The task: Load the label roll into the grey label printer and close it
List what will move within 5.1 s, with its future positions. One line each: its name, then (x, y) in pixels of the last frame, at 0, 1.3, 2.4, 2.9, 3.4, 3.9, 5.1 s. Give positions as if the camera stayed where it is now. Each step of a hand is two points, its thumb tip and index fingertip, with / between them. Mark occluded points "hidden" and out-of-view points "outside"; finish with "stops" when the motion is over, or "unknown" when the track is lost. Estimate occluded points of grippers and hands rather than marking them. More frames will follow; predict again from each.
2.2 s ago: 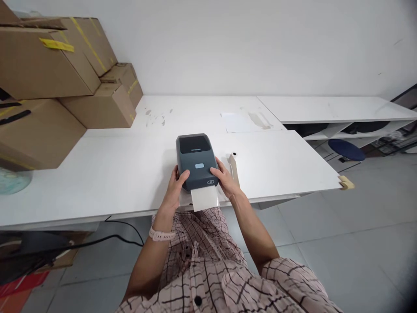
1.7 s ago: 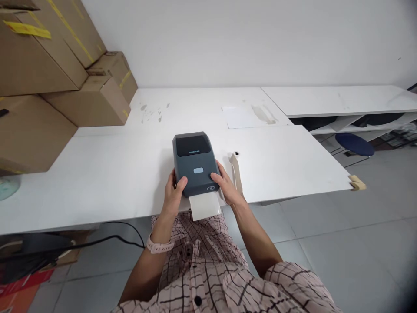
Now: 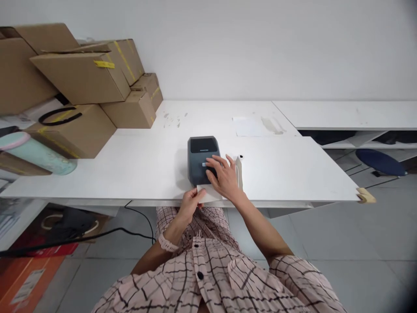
grey label printer: (204, 160) (203, 146) (202, 142) stops
large white label roll: (202, 155) (202, 155) (204, 146) (226, 146) (220, 144) stops
small white label roll: (240, 161) (240, 161) (240, 161) (240, 161) (239, 157) (201, 159) (203, 160)
left hand: (206, 190)/(202, 199) (188, 147)/(184, 138) (192, 161)/(191, 153) (192, 161)/(190, 153) (192, 161)/(190, 152) (192, 161)/(191, 153) (200, 166)/(193, 156)
right hand: (207, 172)/(203, 163) (220, 123)/(224, 111) (211, 159)/(201, 142) (227, 153)/(227, 141) (239, 160)/(235, 156) (202, 161)/(196, 156) (202, 178)/(195, 176)

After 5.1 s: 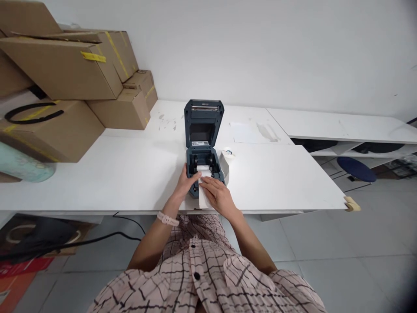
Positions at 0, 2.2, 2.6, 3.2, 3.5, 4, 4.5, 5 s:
grey label printer: (204, 150) (204, 169) (205, 168) (207, 163) (205, 152) stops
small white label roll: (203, 169) (203, 169) (203, 169) (203, 169) (203, 169) (201, 168) (251, 170) (244, 167)
left hand: (201, 176)/(192, 164) (212, 196)/(206, 209) (182, 192)/(186, 194) (188, 171)/(190, 160) (193, 167)/(187, 159) (192, 169)/(189, 156) stops
right hand: (204, 190)/(196, 187) (218, 178)/(222, 167) (210, 172)/(222, 154) (234, 159)/(228, 147) (225, 130)/(226, 122) (201, 167)/(197, 167) (252, 175)/(244, 157) (239, 171)/(240, 156)

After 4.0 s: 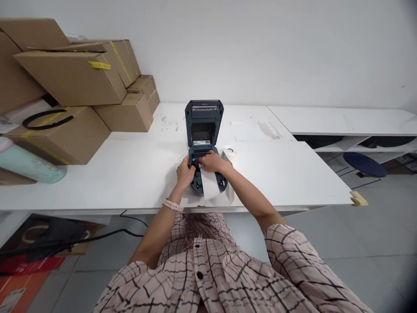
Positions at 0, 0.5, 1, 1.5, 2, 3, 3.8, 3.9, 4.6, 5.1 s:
grey label printer: (205, 149) (205, 149) (205, 149) (205, 149) (206, 146) (206, 147) (207, 154) (208, 160) (207, 165) (207, 166)
large white label roll: (229, 155) (229, 155) (229, 155) (228, 152) (202, 158) (205, 163) stops
small white label roll: (203, 165) (250, 164) (243, 164) stops
left hand: (195, 167)/(192, 155) (192, 166)/(190, 154) (192, 167)/(191, 154) (192, 166)/(190, 154) (192, 168)/(189, 153) (193, 165)/(189, 156) (193, 187)/(184, 177) (187, 182)/(180, 173) (200, 175)/(193, 167) (199, 176)/(192, 168)
right hand: (204, 166)/(199, 166) (253, 170)/(244, 153) (241, 168)/(241, 154) (228, 159)/(227, 149) (204, 168)/(199, 154) (203, 197)/(197, 182) (234, 114)/(217, 110) (228, 142)/(219, 138) (220, 173)/(221, 168) (221, 174)/(222, 168)

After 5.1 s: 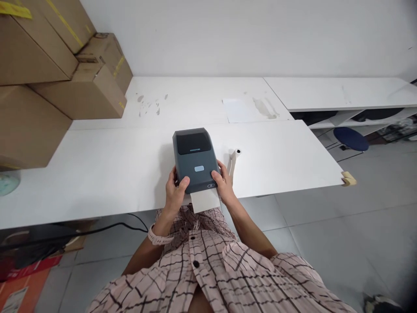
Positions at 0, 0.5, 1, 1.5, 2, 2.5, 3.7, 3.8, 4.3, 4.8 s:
grey label printer: (195, 161) (196, 161) (195, 162) (196, 163) (196, 157) (192, 140) (192, 139) stops
large white label roll: (193, 158) (193, 158) (193, 158) (193, 158) (193, 158) (193, 158) (225, 136) (225, 138) (225, 142) (225, 142)
small white label roll: (237, 155) (237, 155) (237, 155) (237, 155) (237, 155) (237, 155) (237, 155) (237, 155) (240, 158) (191, 163)
left hand: (187, 174)/(179, 164) (204, 203)/(200, 209) (186, 197)/(186, 208) (176, 180)/(175, 166) (166, 168)/(171, 152) (182, 162)/(177, 153) stops
right hand: (212, 170)/(214, 161) (212, 170)/(213, 160) (199, 168)/(210, 140) (216, 173)/(216, 157) (221, 161)/(220, 139) (192, 114)/(208, 82) (220, 142)/(225, 126) (223, 143)/(226, 128) (236, 159)/(230, 148) (193, 166)/(182, 156)

